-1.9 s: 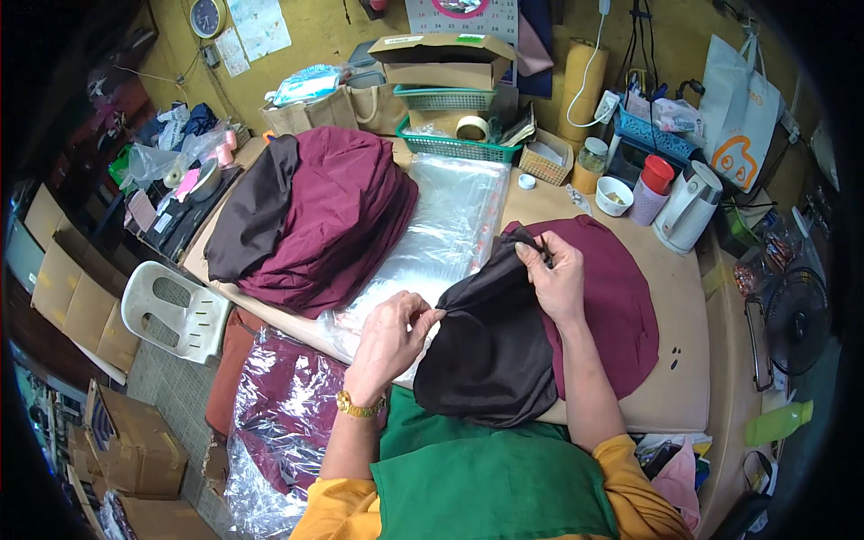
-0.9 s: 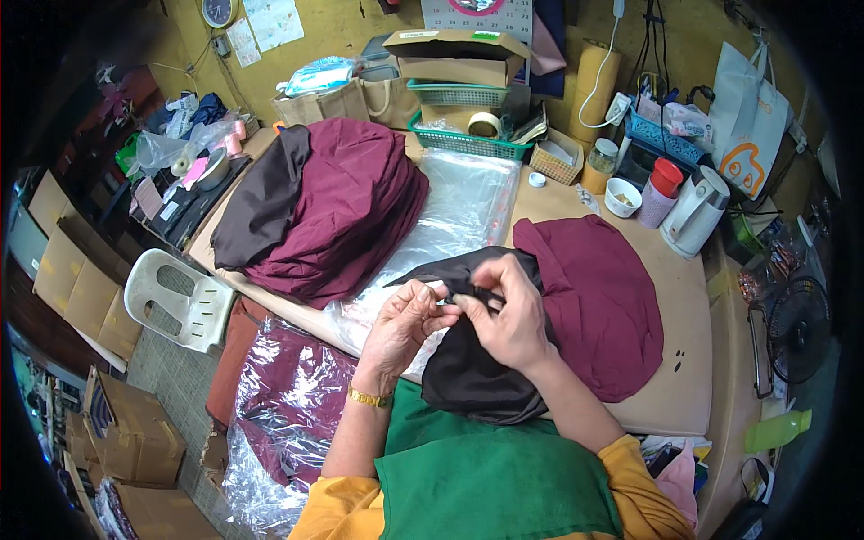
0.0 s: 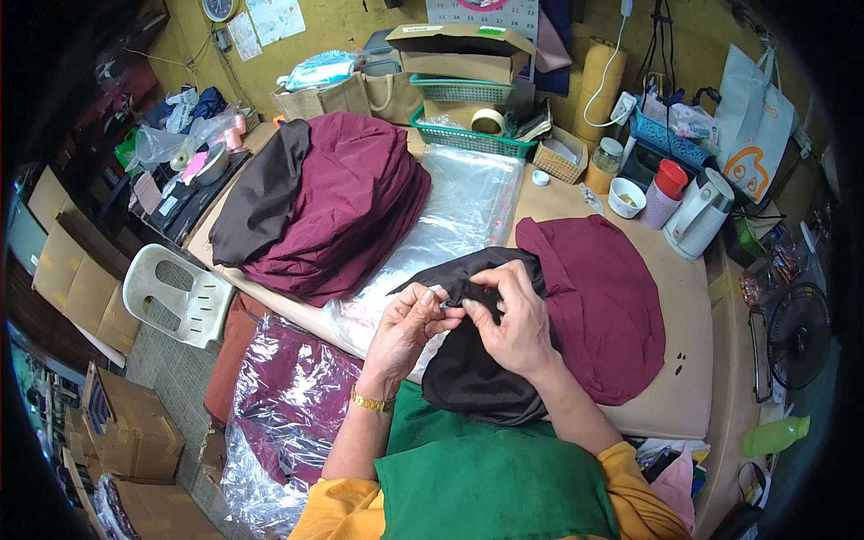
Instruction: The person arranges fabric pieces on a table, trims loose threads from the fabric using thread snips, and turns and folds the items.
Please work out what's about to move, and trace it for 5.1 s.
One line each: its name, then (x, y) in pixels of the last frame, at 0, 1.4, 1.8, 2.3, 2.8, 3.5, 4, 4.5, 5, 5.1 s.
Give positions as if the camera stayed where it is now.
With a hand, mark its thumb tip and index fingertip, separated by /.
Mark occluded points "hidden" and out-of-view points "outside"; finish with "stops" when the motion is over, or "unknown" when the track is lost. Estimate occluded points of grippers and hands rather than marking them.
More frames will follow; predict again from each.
maroon and dark brown fabric bag: (553, 310) (563, 316) (574, 310) (576, 311) (568, 312) (568, 312) (560, 312) stops
black thread snips: (478, 297) (564, 255) (565, 256) (531, 273) (461, 305) (502, 280) (458, 314) (457, 315) (464, 305) (465, 309)
left hand: (422, 293)/(434, 302) (434, 319)/(429, 328) (471, 283)/(457, 276) (444, 309)/(445, 321) (445, 308)/(444, 323) (433, 312)/(430, 331) (430, 302)/(432, 325) stops
right hand: (468, 304)/(479, 282) (558, 254)/(558, 256) (558, 253)/(559, 258) (520, 276)/(526, 263) (469, 310)/(468, 300) (493, 286)/(502, 272) (460, 321)/(463, 306) (461, 322)/(463, 306) (465, 314)/(469, 296) (467, 317)/(470, 298)

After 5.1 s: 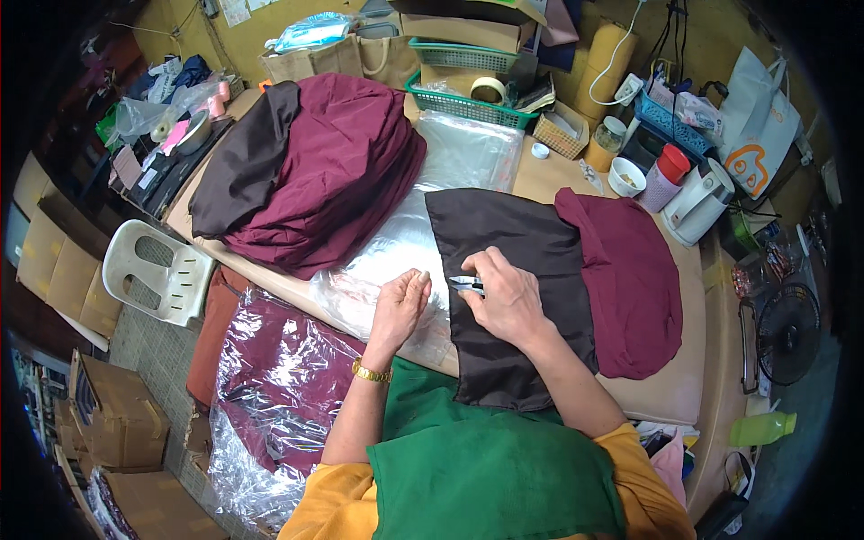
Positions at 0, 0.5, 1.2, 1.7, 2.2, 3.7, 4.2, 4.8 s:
maroon and dark brown fabric bag: (567, 290) (565, 290) (581, 275) (591, 272) (583, 277) stops
black thread snips: (467, 283) hidden hidden (494, 271) (523, 246) (477, 280) (496, 263) (499, 283)
left hand: (424, 272)/(425, 298) (401, 263)/(401, 262) (428, 278)/(437, 294) (430, 270)/(444, 281) (466, 265)/(459, 262) (448, 283)/(452, 292) (470, 294)/(460, 284) (449, 298)/(450, 312)
right hand: (468, 292)/(472, 271) (477, 279)/(491, 259) (527, 222)/(525, 227) (495, 281)/(501, 264) (508, 244)/(526, 237) (479, 289)/(482, 272) (483, 267)/(499, 252) (491, 285)/(498, 270)

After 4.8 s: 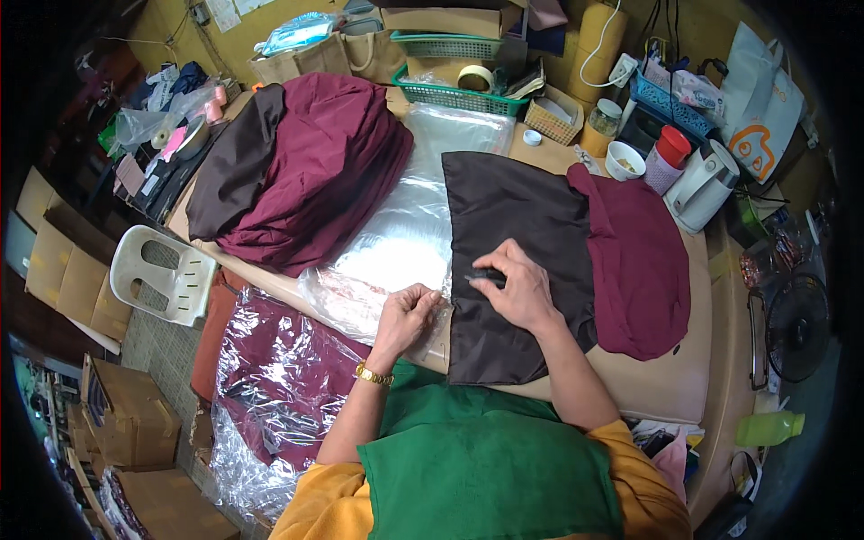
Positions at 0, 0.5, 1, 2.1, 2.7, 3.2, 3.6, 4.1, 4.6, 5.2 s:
black thread snips: (487, 275) (464, 298) (501, 255) (513, 251) (518, 245) (519, 241) (515, 261) (508, 296) (493, 307) (474, 309)
left hand: (437, 291)/(440, 306) (439, 294)/(442, 305) (421, 283)/(429, 282) (446, 295)/(444, 309) (461, 317)/(456, 326) (478, 308)/(463, 296) (462, 347)/(454, 353) (473, 347)/(467, 310) (450, 300)/(455, 296) (444, 309)/(452, 314)
right hand: (479, 278)/(486, 263) (465, 305)/(475, 288) (482, 258)/(498, 243) (493, 254)/(507, 237) (509, 245)/(521, 241) (509, 240)/(520, 240) (464, 295)/(462, 274) (485, 290)/(498, 294) (481, 303)/(488, 299) (486, 322)/(489, 308)

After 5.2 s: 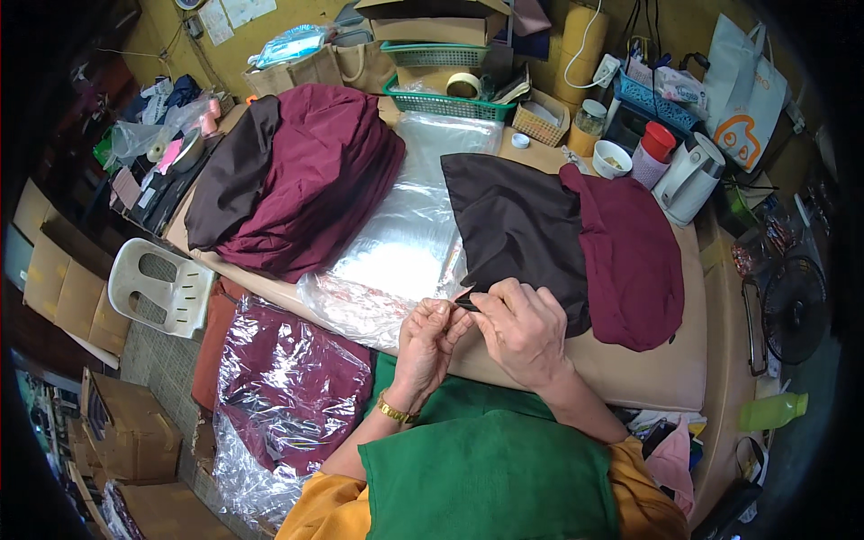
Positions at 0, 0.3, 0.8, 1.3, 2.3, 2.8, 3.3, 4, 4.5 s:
maroon and dark brown fabric bag: (570, 254) (569, 255) (571, 259) (566, 268) (478, 267) (484, 277) stops
black thread snips: (467, 302) (464, 308) (514, 269) (487, 246) (590, 233) (463, 259) (465, 274) (458, 305) (460, 304)
left hand: (438, 305)/(447, 310) (441, 309)/(447, 314) (367, 300)/(349, 282) (344, 358)/(332, 353) (474, 404)/(497, 363) (474, 384)/(496, 366) (440, 310)/(431, 306) (433, 327)/(432, 293) (436, 333)/(432, 291)
right hand: (480, 315)/(482, 300) (476, 317)/(475, 305) (495, 276)/(509, 260) (489, 250)/(498, 244) (585, 237)/(589, 230) (454, 272)/(451, 278) (456, 291)/(463, 268) (462, 322)/(461, 302) (460, 319)/(462, 301)

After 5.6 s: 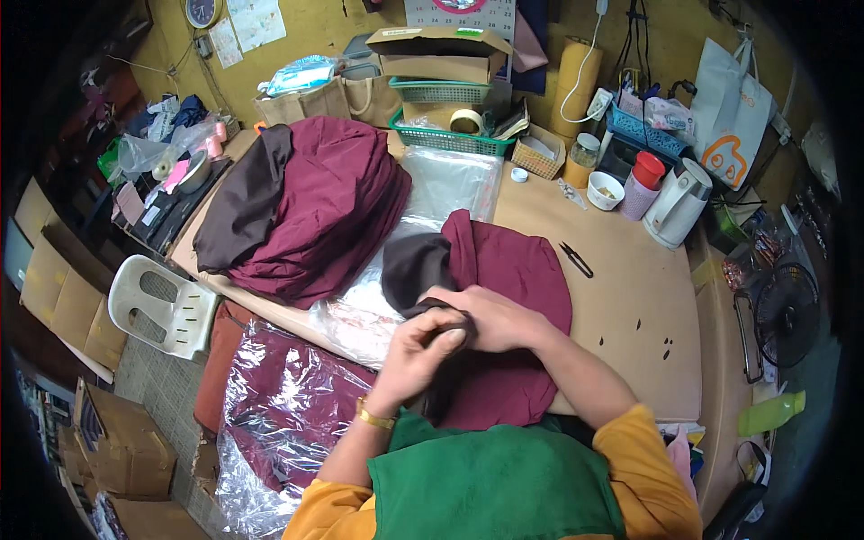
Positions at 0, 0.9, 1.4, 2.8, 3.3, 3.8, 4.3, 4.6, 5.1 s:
maroon and dark brown fabric bag: (479, 310) (463, 265) (442, 230) (491, 272) (486, 314) (505, 262) (495, 342) (530, 279) (498, 306)
left hand: (451, 330)/(454, 314) (370, 293)/(311, 259) (258, 224)/(254, 206) (494, 340)/(492, 341) (459, 315)/(452, 312) (527, 382)/(518, 380) (490, 335)/(504, 314) (421, 379)/(429, 362) (444, 294)/(449, 273)
right hand: (449, 338)/(427, 301) (590, 258)/(575, 246) (620, 242)/(607, 228) (487, 288)/(479, 264) (487, 313)/(479, 297) (544, 231)/(537, 218) (498, 314)/(493, 305) (581, 234)/(577, 221) (518, 323)/(522, 290)

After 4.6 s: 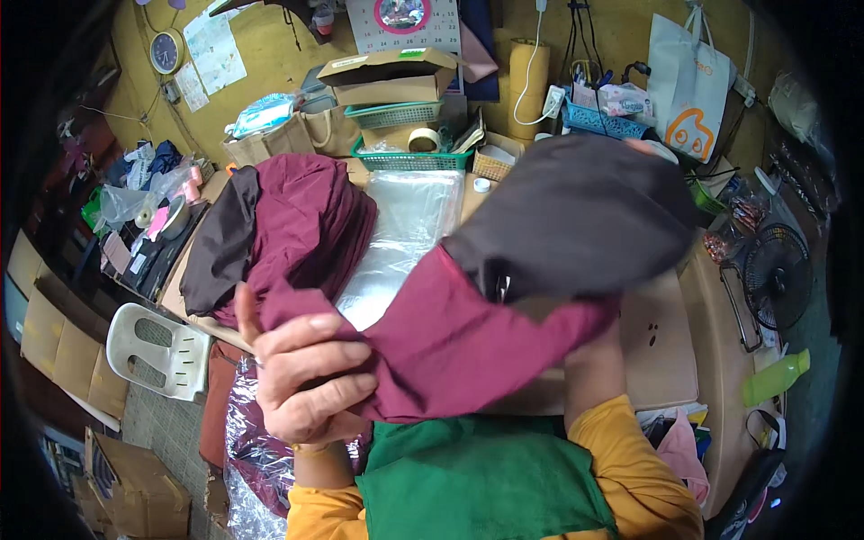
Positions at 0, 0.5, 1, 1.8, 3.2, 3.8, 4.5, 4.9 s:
maroon and dark brown fabric bag: (479, 290) (470, 317) (478, 312) (474, 331) (487, 328) (474, 327) (464, 330) (464, 330)
left hand: (358, 399)/(374, 383) (415, 312)/(417, 291) (446, 353)/(450, 333) (496, 347)/(489, 329) (479, 329)/(486, 318) (476, 298)/(473, 298) (462, 312)/(462, 307) (461, 319)/(461, 310)
right hand: (540, 235)/(534, 223) (493, 331)/(493, 298) (497, 349)/(493, 323) (508, 389)/(511, 361) (479, 397)/(479, 373) (482, 391)/(484, 366) (472, 383)/(470, 357) (501, 335)/(473, 332)

